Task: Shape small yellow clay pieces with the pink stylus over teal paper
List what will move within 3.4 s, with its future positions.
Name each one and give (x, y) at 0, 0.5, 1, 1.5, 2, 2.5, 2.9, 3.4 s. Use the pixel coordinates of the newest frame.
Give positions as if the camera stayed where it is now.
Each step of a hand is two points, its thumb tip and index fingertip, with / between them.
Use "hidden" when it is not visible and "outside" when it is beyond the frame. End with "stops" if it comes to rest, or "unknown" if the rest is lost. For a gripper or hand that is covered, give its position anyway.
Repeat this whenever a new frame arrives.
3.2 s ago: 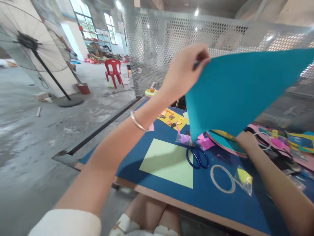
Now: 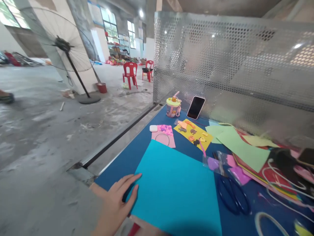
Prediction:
teal paper sheet: (177, 190) (183, 208) (189, 195) (178, 187) (176, 192) (177, 186) (194, 186) (191, 204)
left hand: (138, 186)/(141, 175) (142, 182)/(149, 169) (182, 235)/(195, 232) outside/(181, 219) (189, 195)/(199, 178) (189, 169)/(191, 154) (195, 165)/(193, 149) (189, 154)/(186, 153)

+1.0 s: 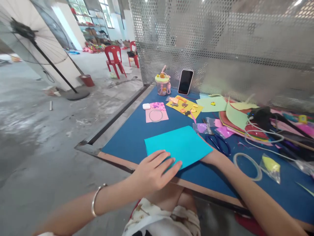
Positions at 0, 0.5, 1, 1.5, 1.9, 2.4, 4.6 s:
teal paper sheet: (178, 147) (170, 145) (169, 149) (169, 145) (181, 139) (178, 149) (176, 154)
left hand: (170, 165)/(180, 163) (175, 181)/(173, 164) (180, 149)/(187, 137) (177, 131)/(180, 121) (179, 122)/(179, 113) (174, 114)/(172, 116) (171, 112)/(170, 117)
right hand: (189, 149)/(183, 136) (193, 151)/(187, 144) (192, 151)/(186, 144) (195, 146)/(192, 139) (198, 122)/(194, 123) (194, 131)/(187, 133) (235, 109)/(229, 103)

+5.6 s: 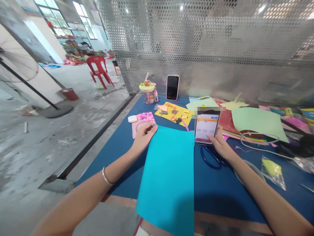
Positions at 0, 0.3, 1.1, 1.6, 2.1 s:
right hand: (208, 134)/(211, 122) (206, 136)/(211, 123) (204, 143)/(210, 123) stops

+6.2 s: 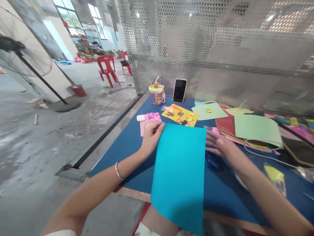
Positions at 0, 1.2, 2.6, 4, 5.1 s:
teal paper sheet: (180, 174) (179, 172) (177, 174) (194, 144) (195, 140)
left hand: (165, 125)/(166, 130) (168, 127)/(164, 135) (160, 123)/(158, 133) (181, 142)/(172, 147) (175, 137)/(168, 146)
right hand: (221, 137)/(210, 132) (193, 144)/(191, 140) (202, 141)/(206, 152) (222, 132)/(216, 124) (222, 132)/(214, 135)

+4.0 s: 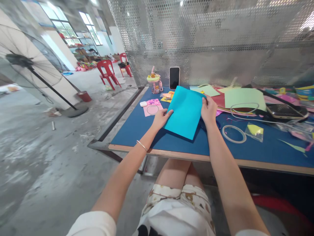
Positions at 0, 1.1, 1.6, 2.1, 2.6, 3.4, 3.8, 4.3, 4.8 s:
teal paper sheet: (185, 112) (184, 108) (184, 108) (184, 109) (185, 107) (183, 106) (177, 114) (175, 116) (182, 118)
left hand: (174, 111)/(168, 117) (169, 107)/(164, 115) (169, 107)/(166, 115) (166, 106)/(165, 116) (167, 105)/(163, 115) (166, 105)/(163, 114) (162, 95)/(162, 104) (159, 89)/(157, 101) (170, 90)/(167, 102)
right hand: (204, 98)/(201, 94) (203, 96)/(200, 103) (200, 99)/(201, 107) (201, 98)/(202, 107) (202, 97)/(203, 107) (195, 99)/(202, 109) (189, 103)/(198, 111) (186, 105)/(194, 112) (201, 97)/(197, 105)

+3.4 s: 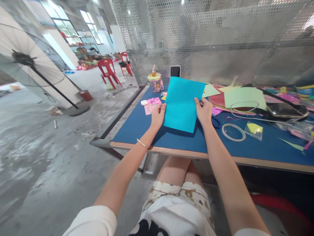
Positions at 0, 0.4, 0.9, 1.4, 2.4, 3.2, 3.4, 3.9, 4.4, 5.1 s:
teal paper sheet: (184, 105) (177, 112) (175, 114) (182, 116) (186, 129) (180, 112) (172, 121) (184, 124) (186, 99) (202, 79)
left hand: (166, 103)/(163, 112) (163, 93)/(163, 102) (159, 88)/(158, 100) (171, 88)/(167, 100) (194, 102)/(189, 106) (168, 103)/(166, 103) (178, 101)/(179, 98) (185, 95)/(186, 95) (181, 84)/(178, 85) (179, 84)/(179, 84)
right hand: (195, 98)/(202, 107) (189, 102)/(198, 109) (186, 103)/(194, 111) (200, 95)/(197, 103) (199, 101)/(197, 101) (198, 97)/(197, 96) (189, 100)/(187, 98) (192, 97)/(188, 94) (193, 70)/(189, 72) (212, 54)/(210, 54)

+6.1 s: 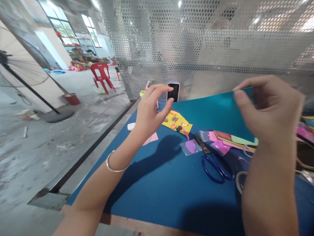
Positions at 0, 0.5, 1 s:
teal paper sheet: (218, 115) (185, 160) (180, 158)
left hand: (174, 103)/(174, 96) (194, 127)/(188, 130) (193, 131)/(186, 135)
right hand: (237, 96)/(237, 92) (204, 122)/(197, 122) (206, 125)/(204, 129)

